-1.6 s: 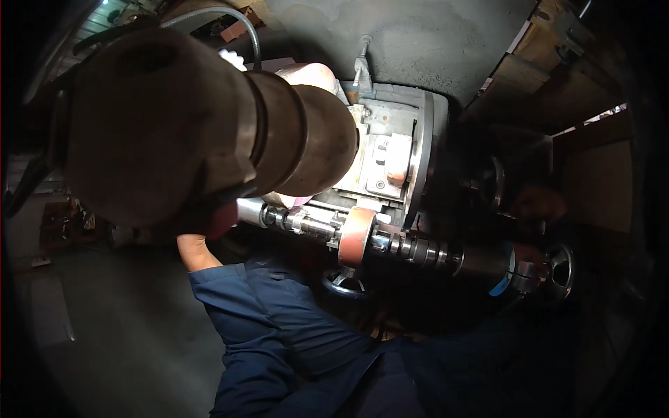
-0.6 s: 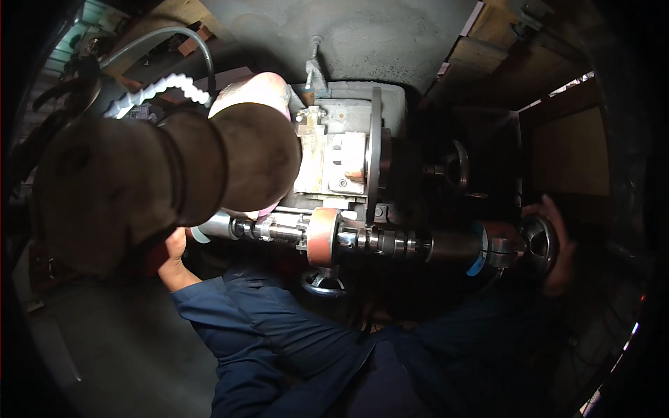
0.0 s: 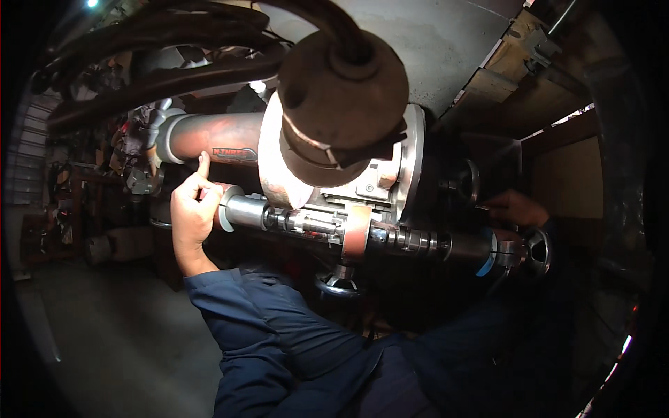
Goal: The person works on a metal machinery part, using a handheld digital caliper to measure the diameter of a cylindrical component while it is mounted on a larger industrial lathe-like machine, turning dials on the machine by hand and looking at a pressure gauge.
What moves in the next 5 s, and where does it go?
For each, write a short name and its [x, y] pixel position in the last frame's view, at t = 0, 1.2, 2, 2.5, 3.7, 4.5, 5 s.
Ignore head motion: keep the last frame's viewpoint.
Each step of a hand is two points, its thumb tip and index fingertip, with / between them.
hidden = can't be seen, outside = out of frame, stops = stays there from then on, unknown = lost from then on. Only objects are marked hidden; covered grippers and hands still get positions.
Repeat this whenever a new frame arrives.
left hand: [216, 185]/[215, 193] [214, 185]/[215, 192] [216, 186]/[217, 192] [217, 184]/[218, 191] [193, 192]/[194, 192] [185, 191]/[186, 188] [320, 286]/[308, 274]
right hand: [492, 214]/[481, 208] [495, 182]/[486, 180] [495, 181]/[486, 177] [494, 172]/[488, 173] [543, 248]/[549, 232] [540, 236]/[540, 224] [544, 249]/[546, 234]

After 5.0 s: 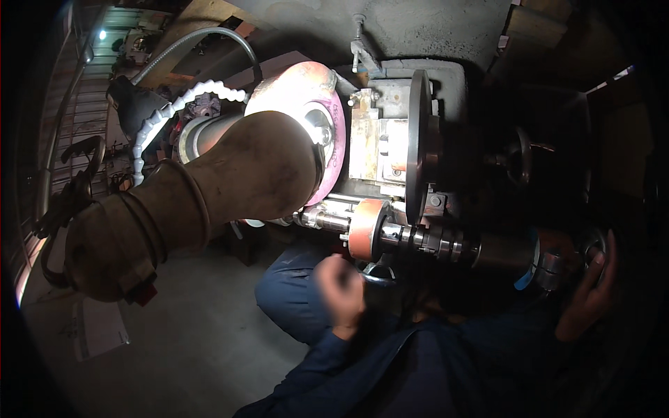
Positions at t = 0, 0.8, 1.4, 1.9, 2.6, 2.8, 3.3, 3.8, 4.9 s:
black gooseneck lamp: [139, 109] [139, 109] [139, 109] [139, 109] [145, 101] [156, 112] hidden hidden hidden
left hand: [356, 274]/[344, 263] [354, 255]/[366, 252] [397, 264]/[408, 264] [358, 273]/[364, 269] [122, 105]/[134, 95] [158, 121]/[157, 110] [240, 200]/[230, 178] [216, 191]/[211, 179] [363, 263]/[370, 251]
right hand: [602, 256]/[608, 233] [601, 274]/[609, 253] [601, 270]/[609, 246] [602, 266]/[610, 242] [599, 261]/[609, 238] [600, 259]/[609, 236] [599, 266]/[609, 243] stops

